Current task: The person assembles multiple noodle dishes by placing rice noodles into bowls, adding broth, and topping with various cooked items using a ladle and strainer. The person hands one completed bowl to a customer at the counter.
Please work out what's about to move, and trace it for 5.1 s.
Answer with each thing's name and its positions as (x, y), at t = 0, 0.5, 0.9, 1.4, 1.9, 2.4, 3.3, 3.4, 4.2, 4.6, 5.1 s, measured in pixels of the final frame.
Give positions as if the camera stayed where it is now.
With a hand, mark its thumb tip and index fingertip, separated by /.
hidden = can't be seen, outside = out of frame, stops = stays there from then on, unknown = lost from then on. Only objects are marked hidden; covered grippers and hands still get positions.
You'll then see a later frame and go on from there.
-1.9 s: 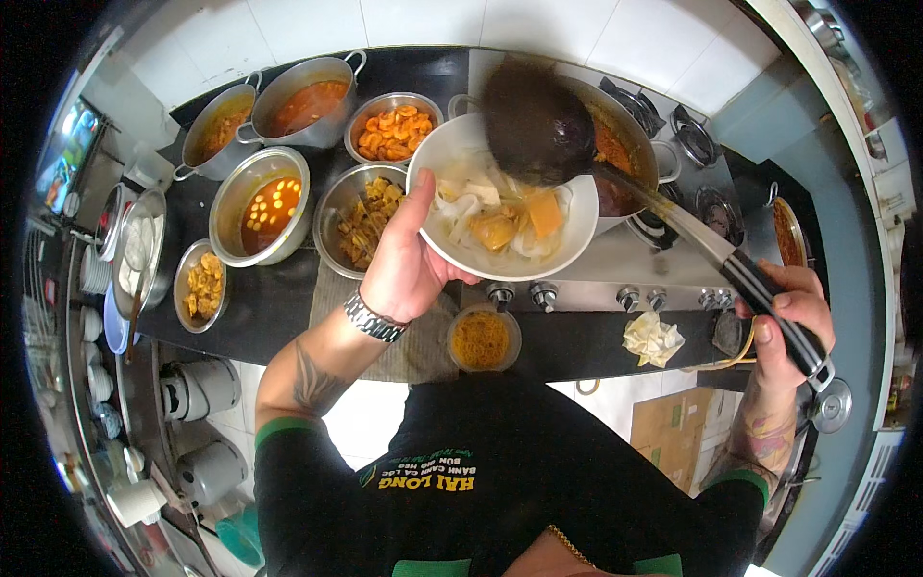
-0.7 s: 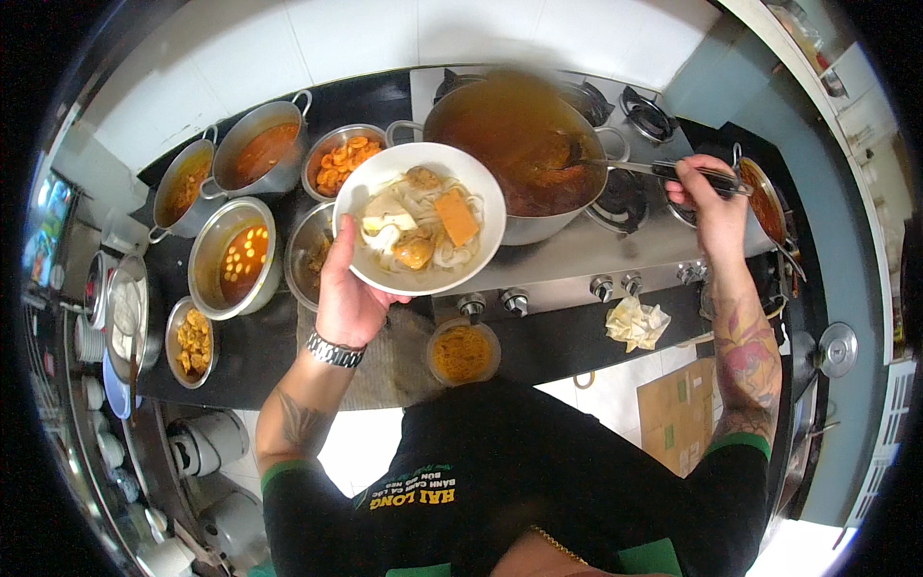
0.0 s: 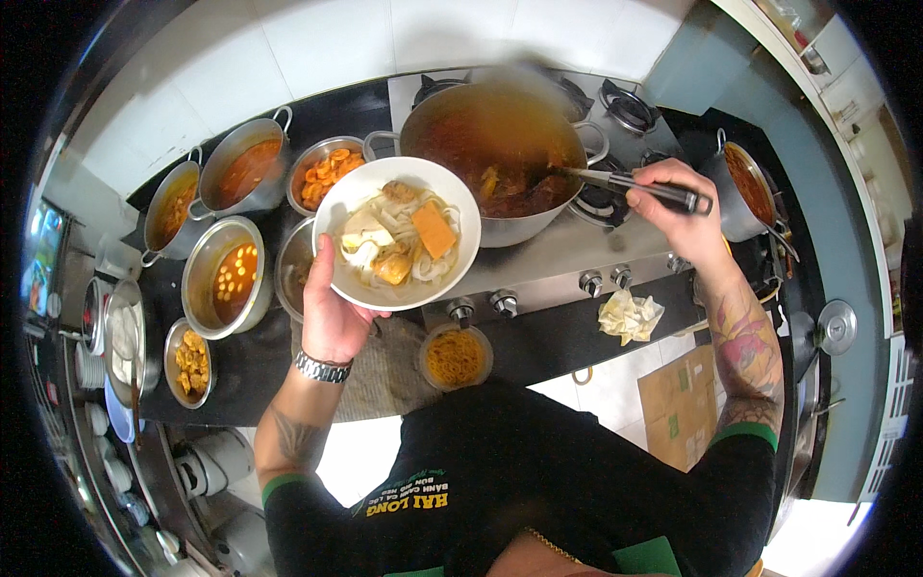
white bowl of noodle soup: (397, 234) (393, 229) (409, 223) (419, 228) (403, 248) (418, 240) (313, 473) (295, 518) outside (144, 562) hidden
black ladle with long steel handle: (606, 177) (607, 162) (642, 150) (555, 184) (556, 206) (615, 156) (575, 197) (591, 172) hidden hidden hidden
left hand: (320, 235)/(366, 226) (317, 232)/(365, 224) (333, 222)/(384, 217) (343, 226)/(398, 217) (325, 250)/(379, 234) (361, 253)/(402, 234) (309, 505)/(309, 474) (302, 548)/(296, 520) outside unknown
right hand: (633, 193)/(639, 177) (648, 158)/(650, 153) (718, 149)/(716, 138) (695, 220)/(700, 189) (702, 284)/(719, 248) (744, 173)/(733, 161) (592, 197)/(598, 186) (593, 166)/(597, 162) (226, 456)/(220, 454) (165, 496)/(162, 493) (146, 487)/(145, 483)

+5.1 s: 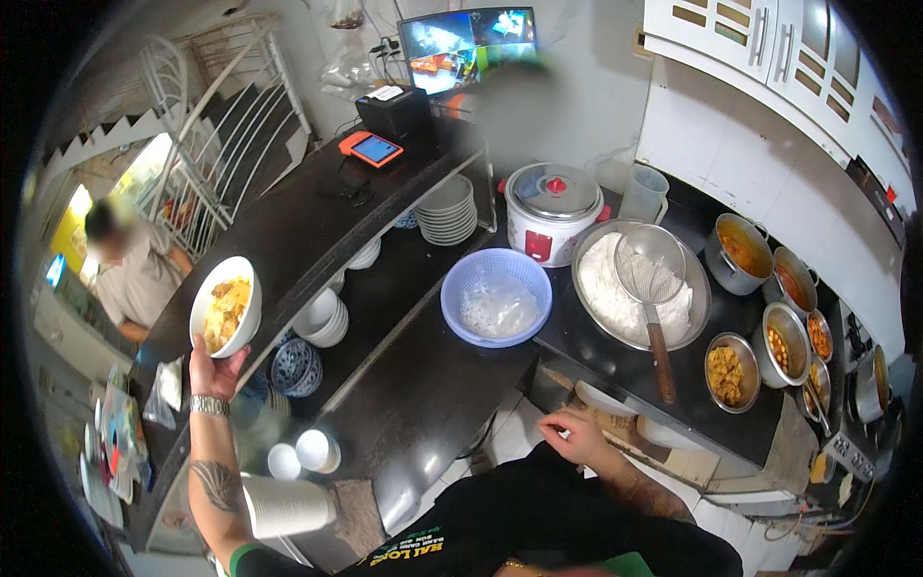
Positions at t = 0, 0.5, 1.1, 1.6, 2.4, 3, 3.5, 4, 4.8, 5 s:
white bowl of noodle soup: (226, 307) (225, 269) (224, 258) (130, 334) stops
left hand: (194, 328)/(221, 323) (202, 287)/(220, 284) (200, 270)/(217, 265) (299, 255)/(285, 249) (287, 257)/(272, 267) (295, 253)/(284, 269) stops
right hand: (542, 429)/(542, 423) (538, 416)/(539, 413) (552, 425)/(556, 422) (544, 440)/(561, 444) (714, 392)/(721, 400) (666, 415)/(634, 426) (634, 412)/(616, 417) (625, 416)/(611, 420) (616, 412)/(603, 416) (618, 411)/(606, 415)

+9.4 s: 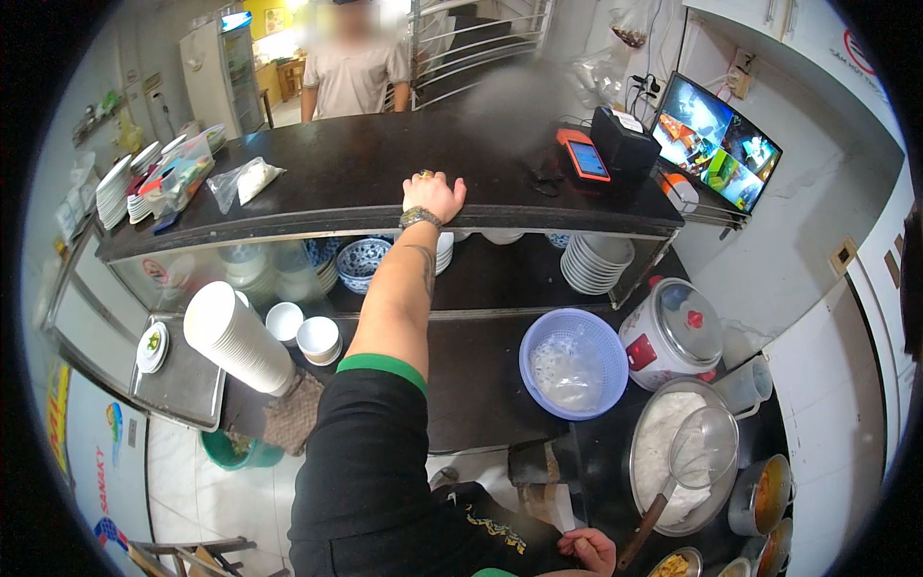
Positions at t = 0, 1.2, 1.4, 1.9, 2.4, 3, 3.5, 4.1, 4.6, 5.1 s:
left hand: (460, 182)/(439, 186) (459, 181)/(439, 185) (459, 182)/(439, 186) (451, 178)/(430, 182) (447, 177)/(427, 179) (446, 175)/(426, 178) (447, 176)/(426, 178) (450, 187)/(435, 182) (498, 248)/(495, 231) (576, 368)/(576, 358)
right hand: (578, 540)/(563, 537) (574, 552)/(561, 540) (574, 555)/(563, 543) (565, 558)/(556, 544) (555, 554)/(549, 538) (551, 551)/(545, 535) (548, 544)/(544, 531) (567, 414)/(577, 395) (591, 382)/(593, 380) (597, 384)/(601, 380)

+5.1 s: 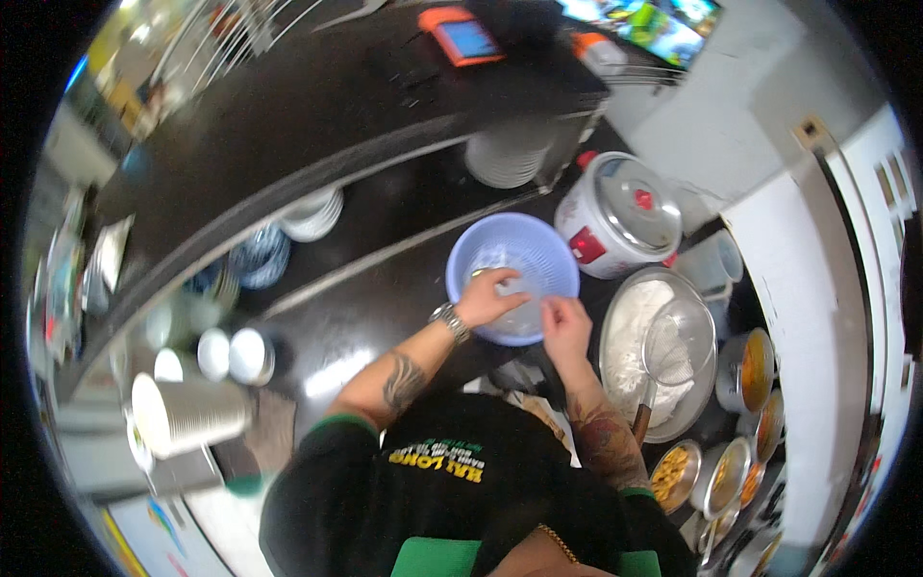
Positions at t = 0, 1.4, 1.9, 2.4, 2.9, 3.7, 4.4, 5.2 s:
wire strainer with wooden handle: (668, 361) (668, 361) (670, 355) (647, 280) (665, 260) (653, 276) (678, 329) (712, 331)
handful of white rice noodles: hidden hidden hidden hidden (703, 373) (816, 344) (692, 324) (729, 302)
left hand: (516, 293)/(513, 279) (546, 407)/(543, 401) (637, 399)/(632, 407) (566, 373)/(565, 362) (585, 337)/(587, 335) (574, 330)/(574, 317) (624, 366)/(623, 363) (649, 206)/(643, 200)
right hand: (545, 307)/(548, 301) (647, 388)/(657, 392) (638, 475)/(644, 461) (664, 356)/(668, 356) (702, 383)/(703, 363) (851, 294)/(852, 286) (738, 313)/(743, 303) (712, 397)/(692, 392)

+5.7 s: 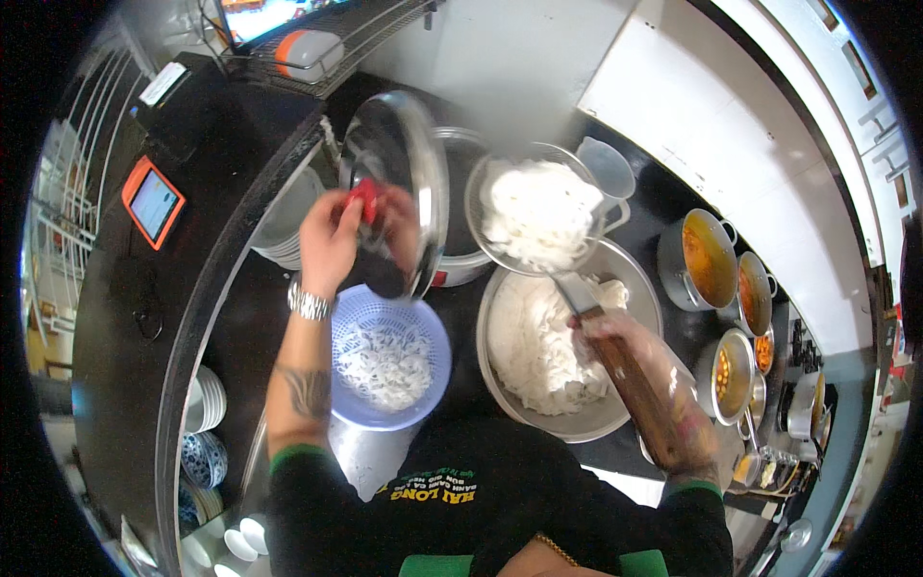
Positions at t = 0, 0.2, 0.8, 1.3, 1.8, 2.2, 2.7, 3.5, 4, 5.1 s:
wire strainer with wooden handle: (551, 238) (472, 215) (450, 213) (457, 209) (460, 221) (458, 229) (427, 304) (602, 329) stops
steel cooker lid with red knob: (395, 195) (328, 289) (316, 375) (321, 374) (322, 384) (317, 398) (318, 363) (440, 183) (450, 187) (450, 187)
handful of white rice noodles: (538, 212) (462, 197) (437, 198) (442, 191) (446, 205) (437, 213) (366, 376) (366, 376) (366, 376) (378, 359)
left hand: (356, 205)/(356, 202) (305, 302)/(313, 290) (305, 393)/(301, 382) (302, 393)/(307, 384) (306, 404)/(307, 398) (301, 419)/(304, 413) (292, 378)/(296, 376) (464, 178)/(450, 182) (207, 408)/(228, 404) (230, 449)/(226, 437)
right hand: (595, 329)/(577, 333) (523, 268)/(501, 280) (468, 251)/(457, 260) (481, 286)/(463, 295) (485, 290)/(465, 300) (500, 332)/(480, 328) (518, 396)/(521, 371) (618, 412)/(616, 401) (441, 374)/(430, 326) (405, 344)/(408, 341)

